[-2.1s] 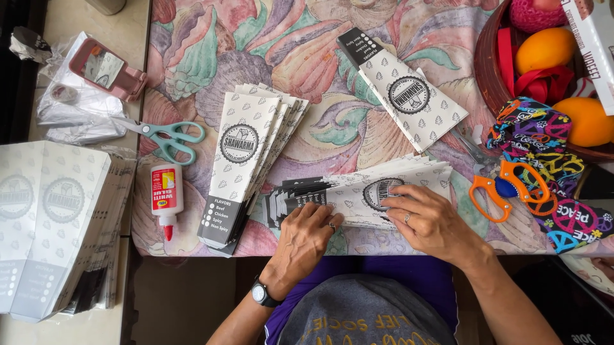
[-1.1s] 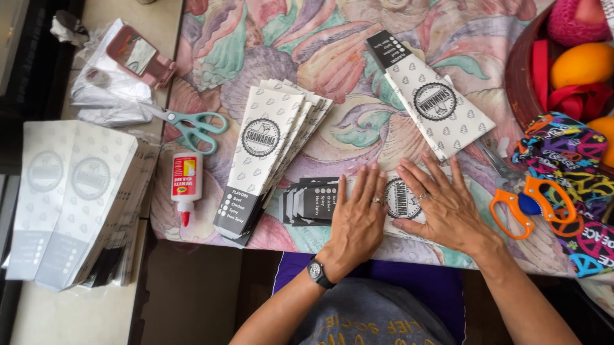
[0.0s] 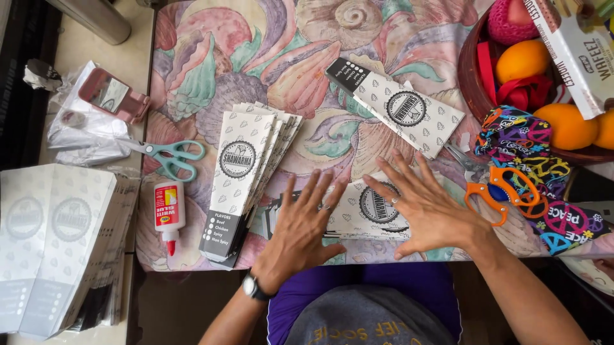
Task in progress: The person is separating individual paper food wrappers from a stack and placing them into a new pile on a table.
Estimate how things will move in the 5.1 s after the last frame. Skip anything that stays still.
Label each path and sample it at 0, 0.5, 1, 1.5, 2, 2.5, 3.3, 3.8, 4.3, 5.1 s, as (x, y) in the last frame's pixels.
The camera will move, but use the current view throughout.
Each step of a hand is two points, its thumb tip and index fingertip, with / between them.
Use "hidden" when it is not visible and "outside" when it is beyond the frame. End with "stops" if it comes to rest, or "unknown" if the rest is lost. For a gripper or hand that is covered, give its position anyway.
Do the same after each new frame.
thick stack of shawarma wrappers: (357, 209) (358, 211) (357, 146) (384, 162) (390, 166) (381, 167) (386, 177) (348, 161) (440, 124) (443, 72)
thin stack of shawarma wrappers: (396, 105) (396, 105) (396, 105) (396, 105) (396, 105) (396, 105) (396, 105) (396, 105) (391, 138) (383, 189)
left hand: (346, 249)/(339, 180) (323, 241)/(338, 192) (373, 224)/(307, 164) (380, 195)/(341, 129) (375, 190)/(355, 141) (373, 191)/(353, 138) (362, 183)/(355, 179) (329, 171)/(321, 174) (387, 164)/(381, 131) (352, 212)/(371, 160)
right hand: (396, 259)/(366, 176) (373, 236)/(372, 179) (396, 184)/(402, 163) (368, 193)/(375, 173) (361, 187)/(381, 158) (361, 195)/(388, 147) (392, 178)/(392, 167) (403, 199)/(395, 180) (492, 157)/(512, 133) (509, 109)/(520, 76)

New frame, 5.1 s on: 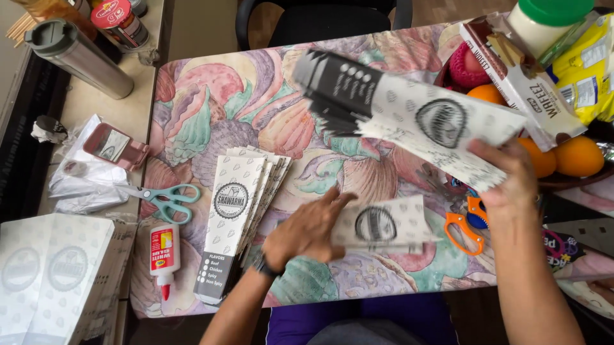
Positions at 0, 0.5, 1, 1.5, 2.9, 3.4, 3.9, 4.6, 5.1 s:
thick stack of shawarma wrappers: (413, 115) (370, 143) (362, 145) stops
thin stack of shawarma wrappers: (365, 225) (345, 248) (345, 251) (344, 250) (349, 247) (350, 259) (367, 250) (396, 235) (349, 256)
orange-handled scissors: (462, 211) (462, 211) (454, 219) (481, 230) (400, 154) stops
single shawarma paper wrapper: hidden hidden hidden hidden hidden (354, 228) (339, 221) (330, 236) (330, 236)
left hand: (340, 247)/(355, 196) (323, 277)/(326, 244) (326, 278)/(321, 251) (328, 277)/(322, 254) (340, 262)/(331, 256) (330, 237)/(326, 237) (322, 220)/(323, 223) (351, 270)/(337, 265) (343, 249)/(339, 245)
right hand: (473, 146)/(480, 116) (416, 148)/(432, 129) (449, 215)/(456, 202) (487, 246)/(497, 235) (361, 255)/(355, 245) (363, 257)/(369, 264) unknown

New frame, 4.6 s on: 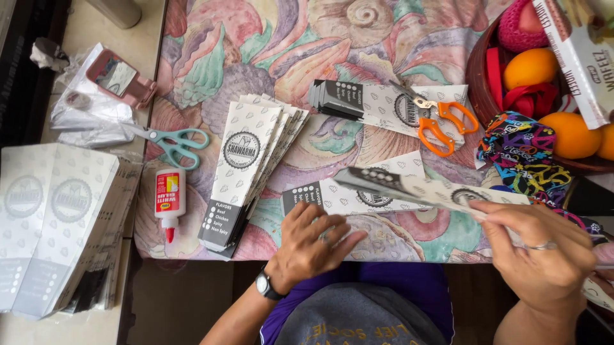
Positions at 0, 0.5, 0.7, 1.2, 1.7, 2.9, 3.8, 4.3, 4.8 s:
thin stack of shawarma wrappers: (432, 193) (371, 212) (370, 218) (469, 245) (431, 180) (487, 199) stops
single shawarma paper wrapper: (355, 195) (355, 195) (355, 195) (355, 195) (355, 195) (368, 205) hidden hidden hidden
single shawarma paper wrapper: hidden hidden (377, 191) (354, 181) (361, 196) (362, 185) (363, 192) stops
left hand: (368, 229)/(354, 222) (358, 209)/(355, 205) (356, 211)/(347, 206) (323, 162)/(318, 168) (342, 202)/(335, 194) (335, 214)/(334, 183) (340, 221)/(342, 196) (338, 219)/(343, 196) (336, 222)/(343, 201)
right hand: (483, 203)/(485, 215) (395, 189)/(394, 191) (387, 194)/(385, 190) (530, 257)/(518, 254) (508, 193)/(505, 204) (356, 240)/(354, 221) (374, 233)/(372, 221) (382, 237)/(382, 219) (395, 213)/(394, 190)

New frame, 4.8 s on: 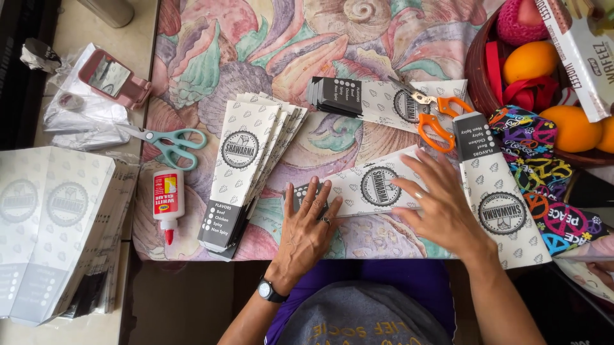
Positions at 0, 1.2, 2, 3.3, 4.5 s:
single shawarma paper wrapper: (365, 189) (356, 187) (352, 186) (339, 190) (336, 184)
left hand: (337, 219)/(343, 197) (331, 210)/(332, 208) (332, 211)/(331, 207) (337, 207)/(335, 184) (333, 204)/(320, 177)
right hand: (396, 208)/(395, 185) (400, 209)/(390, 189) (385, 208)/(382, 206) (371, 209)/(368, 159) (371, 208)/(367, 161)

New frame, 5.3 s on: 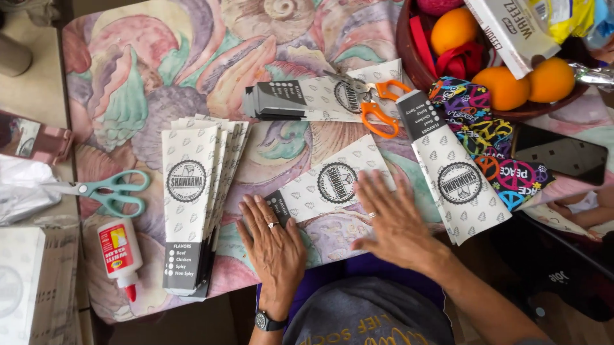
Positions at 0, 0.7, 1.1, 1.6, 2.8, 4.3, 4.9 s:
thin stack of shawarma wrappers: (451, 166) (443, 176) (476, 228) (343, 186) (137, 276) (290, 210) (160, 255)
single shawarma paper wrapper: hidden hidden hidden hidden (320, 200) (304, 175) (304, 175)
single shawarma paper wrapper: hidden hidden hidden hidden hidden (315, 224) (331, 186)
left hand: (290, 219)/(257, 197) (301, 220)/(289, 203) (376, 239)/(377, 179) (283, 227)/(284, 213) outside/(74, 321) (212, 261)/(209, 247) (83, 323)/(77, 313)
right hand: (351, 247)/(357, 181) (492, 191)/(485, 184) (549, 311)/(520, 240) (433, 185)/(439, 143) (385, 157)/(384, 145) (375, 180)/(372, 159) (392, 159)/(389, 149)

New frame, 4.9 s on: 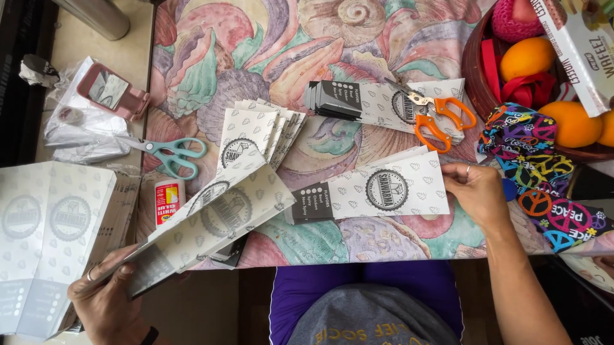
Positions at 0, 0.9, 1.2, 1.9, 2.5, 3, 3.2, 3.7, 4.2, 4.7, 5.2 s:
thin stack of shawarma wrappers: (206, 222) (242, 216) (302, 208) (319, 217) (256, 215) (332, 214) (336, 213) (275, 225) (229, 181) stops
single shawarma paper wrapper: (370, 193) (374, 207) (396, 215) hidden hidden hidden hidden hidden hidden hidden hidden
single shawarma paper wrapper: hidden hidden hidden (359, 214) (372, 182) (372, 182) (372, 182) (372, 182) (372, 182) hidden hidden
single shawarma paper wrapper: hidden hidden hidden hidden hidden hidden hidden (363, 202) (392, 174) (379, 193) (382, 199)
left hand: (132, 267)/(128, 257) (167, 257)/(161, 243) (228, 238)/(226, 227) (239, 238)/(239, 226) (186, 247)/(183, 231) (259, 229)/(260, 217) (262, 232)/(262, 217) (202, 242)/(199, 230) (218, 244)/(189, 207) (343, 203)/(346, 201) (350, 193)/(341, 192)
right hand: (439, 178)/(437, 168) (394, 194)/(379, 174) (386, 189)/(380, 177) (406, 199)/(413, 179) (443, 194)/(445, 175) (396, 215)/(402, 195) (400, 215)/(402, 191) (425, 197)/(425, 181) (461, 190)/(462, 173) (451, 203)/(447, 185) (435, 192)/(443, 189)

